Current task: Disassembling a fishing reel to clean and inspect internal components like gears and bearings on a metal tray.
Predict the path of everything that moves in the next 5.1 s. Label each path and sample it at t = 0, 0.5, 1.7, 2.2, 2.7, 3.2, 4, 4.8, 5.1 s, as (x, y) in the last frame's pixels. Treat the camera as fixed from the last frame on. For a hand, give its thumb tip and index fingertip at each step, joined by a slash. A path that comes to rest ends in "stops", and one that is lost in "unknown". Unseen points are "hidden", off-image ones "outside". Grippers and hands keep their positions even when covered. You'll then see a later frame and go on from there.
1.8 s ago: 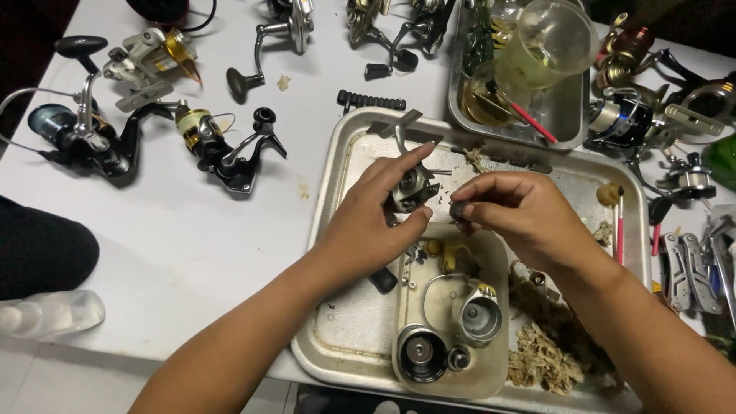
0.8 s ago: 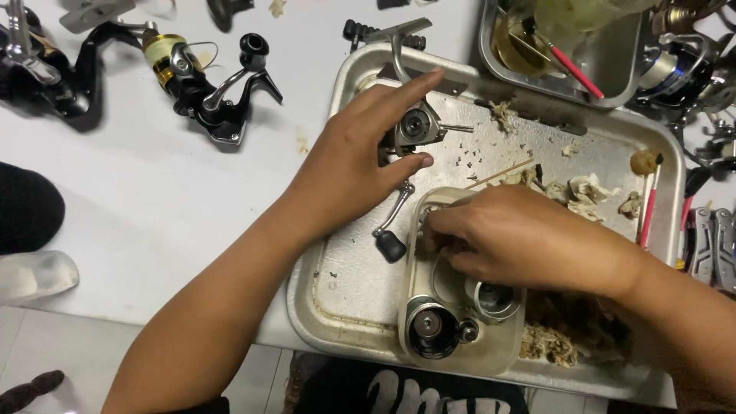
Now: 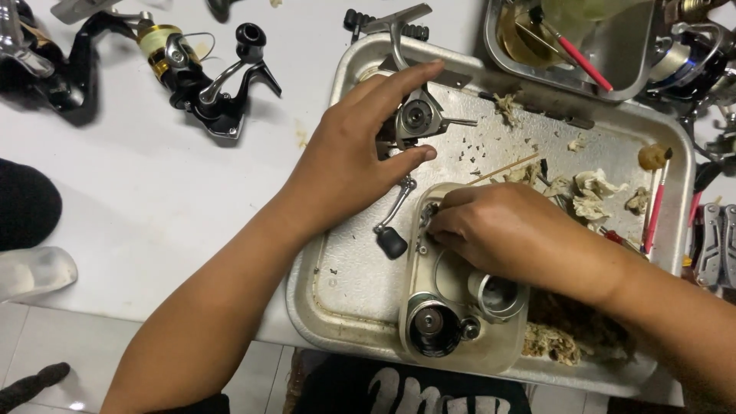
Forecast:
silver fishing reel body: (415, 116) (416, 118) (523, 99) (524, 99) (533, 102) (524, 76) (524, 68) (530, 82) (527, 85)
left hand: (431, 157)/(436, 65) (433, 163)/(438, 61) (518, 148)/(548, 55) (512, 139)/(540, 66) (515, 138)/(542, 76) (508, 113)/(527, 49) (506, 111)/(524, 40) (514, 122)/(532, 57) (511, 122)/(530, 60)
right hand: (444, 239)/(431, 234) (491, 215)/(476, 204) (542, 131)/(552, 114) (546, 123)/(553, 118) (543, 129)/(553, 124) (507, 200)/(507, 189) (454, 245)/(466, 248) (560, 106)/(563, 93) (552, 108)/(553, 94)

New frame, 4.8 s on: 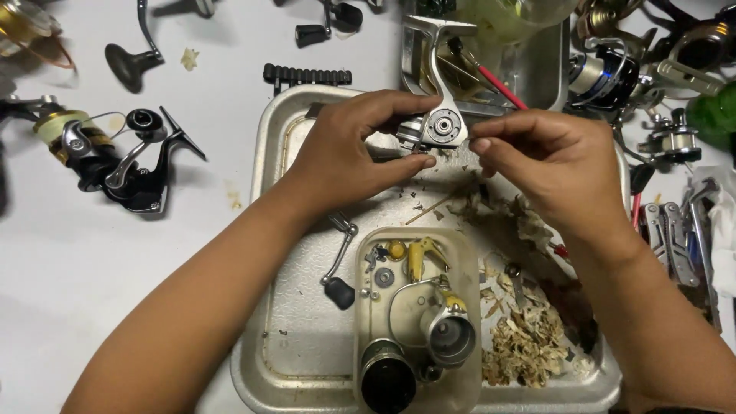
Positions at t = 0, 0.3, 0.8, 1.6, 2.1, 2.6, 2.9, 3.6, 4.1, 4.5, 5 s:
silver fishing reel body: (439, 127) (438, 129) (439, 132) (439, 136) (438, 133) (441, 135) (442, 138) (444, 138) (443, 136) (430, 101) (429, 100)
left hand: (432, 165)/(436, 104) (431, 164)/(435, 106) (432, 169)/(437, 113) (433, 173)/(438, 115) (433, 171)/(437, 113) (432, 173)/(438, 115) (433, 175)/(440, 117) (433, 176)/(440, 118) (435, 173)/(439, 115) (432, 142)/(421, 80) (429, 143)/(422, 78)
right hand: (476, 144)/(477, 130) (469, 145)/(468, 131) (459, 152)/(461, 140) (455, 161)/(465, 151) (457, 169)/(465, 149) (452, 168)/(465, 150) (453, 168)/(466, 152) (461, 166)/(473, 151) (465, 157)/(472, 151) (402, 274)/(398, 263) (390, 282)/(404, 289)

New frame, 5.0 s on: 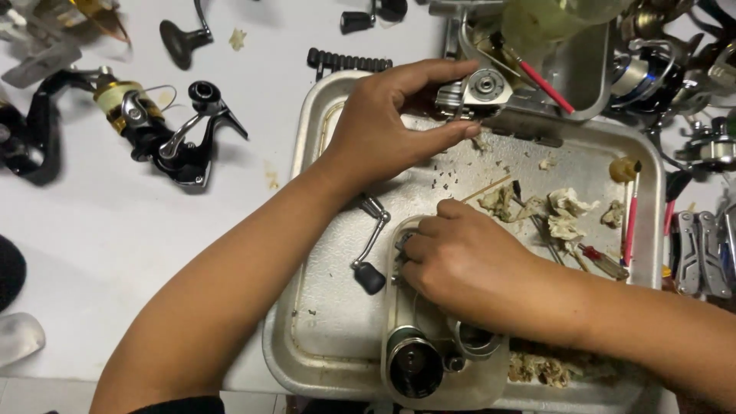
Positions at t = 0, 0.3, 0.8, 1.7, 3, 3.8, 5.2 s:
silver fishing reel body: (480, 90) (481, 93) (488, 102) (499, 137) (460, 121) (441, 117) (457, 140)
left hand: (476, 133)/(475, 67) (476, 136)/(476, 68) (478, 148)/(484, 77) (481, 165)/(516, 91) (474, 154)/(483, 96) (479, 146)/(472, 101) (480, 167)/(477, 117)
right hand: (420, 270)/(434, 277) (435, 274)/(438, 275) (552, 142)/(549, 133) (517, 142)/(509, 109) (587, 115)/(546, 132) (548, 138)/(531, 162) (510, 168)/(517, 157)

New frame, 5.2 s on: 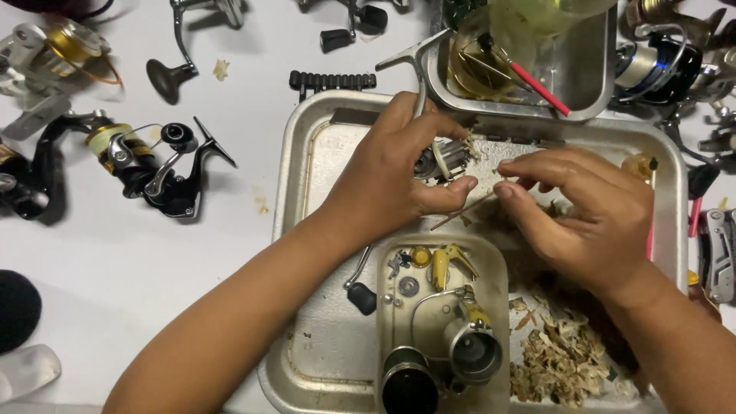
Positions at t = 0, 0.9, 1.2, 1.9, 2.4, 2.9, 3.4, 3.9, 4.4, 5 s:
silver fishing reel body: (442, 159) (452, 171) (453, 170) (459, 170) (459, 170) (461, 170) (457, 162) (439, 137) (435, 121) (435, 118)
left hand: (468, 184)/(460, 134) (473, 197)/(474, 143) (473, 197)/(476, 142) (480, 196)/(484, 124) (483, 194)/(486, 122) (485, 200)/(486, 124) (482, 191)/(482, 121) (476, 162)/(461, 100) (463, 145)/(452, 88) (455, 146)/(464, 90)
right hand: (499, 185)/(506, 174) (472, 178)/(483, 181) (476, 172)/(487, 178) (493, 167)/(502, 174) (502, 167)/(507, 169) (500, 171)/(506, 173) (532, 164)/(538, 159) (411, 299)/(417, 293) (421, 282)/(421, 279) (668, 193)/(651, 171)

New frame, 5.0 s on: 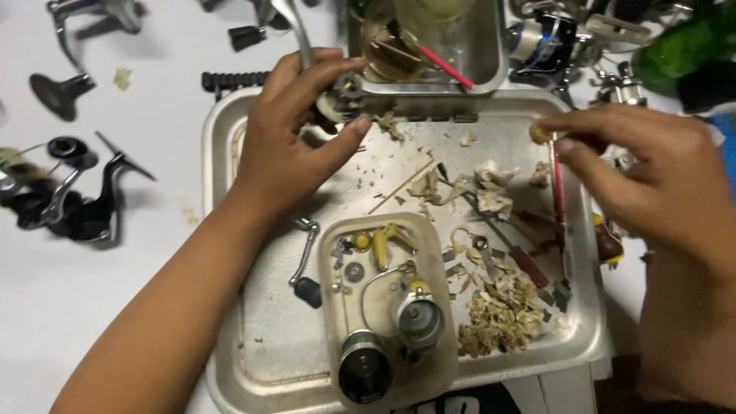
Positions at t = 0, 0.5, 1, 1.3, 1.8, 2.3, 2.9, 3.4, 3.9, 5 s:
silver fishing reel body: (339, 98) (341, 98) (351, 117) (345, 112) (342, 108) (354, 114) (389, 116) (380, 114) (381, 113) (377, 109)
crumpled white tissue: (492, 187) (490, 189) (556, 169) (595, 157) (621, 130) (576, 136) (507, 134) stops
long screwdriver with red and clear handle: (526, 215) (526, 215) (526, 215) (526, 215) (526, 215) (526, 215) (526, 212) (549, 202) hidden hidden
left hand: (365, 123)/(361, 66) (366, 128)/(363, 66) (371, 145)/(378, 90) (364, 136)/(370, 86) (361, 130)/(365, 85) (374, 141)/(377, 84) (397, 145)/(419, 101) (391, 144)/(412, 102) (404, 139)/(409, 100) (401, 130)/(408, 93)
right hand: (560, 142)/(544, 125) (496, 204)/(497, 186) (569, 143)/(554, 164) (552, 162)/(579, 153) (609, 128)/(591, 151) (567, 138)/(564, 136) (534, 231)/(529, 220) (563, 222)/(559, 200) unknown

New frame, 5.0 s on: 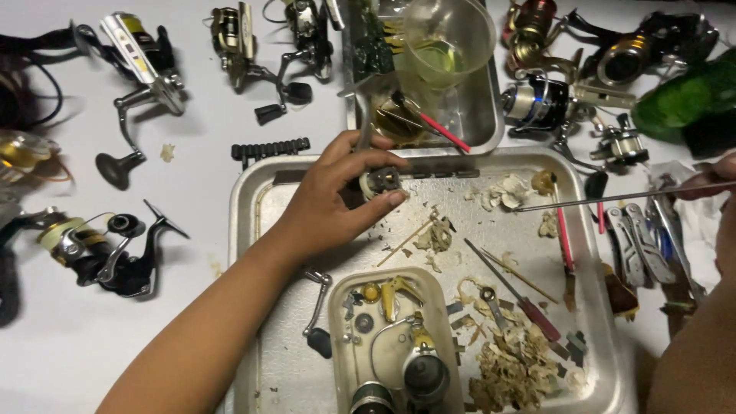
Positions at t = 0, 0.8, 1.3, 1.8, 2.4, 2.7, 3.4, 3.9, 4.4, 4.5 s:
silver fishing reel body: (379, 182) (376, 178) (375, 180) (366, 188) (365, 187) (361, 185) (372, 196) (376, 202) stops
long screwdriver with red and clear handle: hidden (730, 220) (714, 204) (555, 188) (551, 184) (533, 193) (490, 239) (467, 232) stops
left hand: (400, 199)/(406, 167) (396, 193)/(399, 165) (397, 194)/(401, 164) (399, 199)/(404, 175) (398, 199)/(407, 177) (394, 198)/(402, 175) (402, 222)/(384, 114) (401, 222)/(393, 132) (400, 217)/(393, 136) (397, 215)/(391, 134)

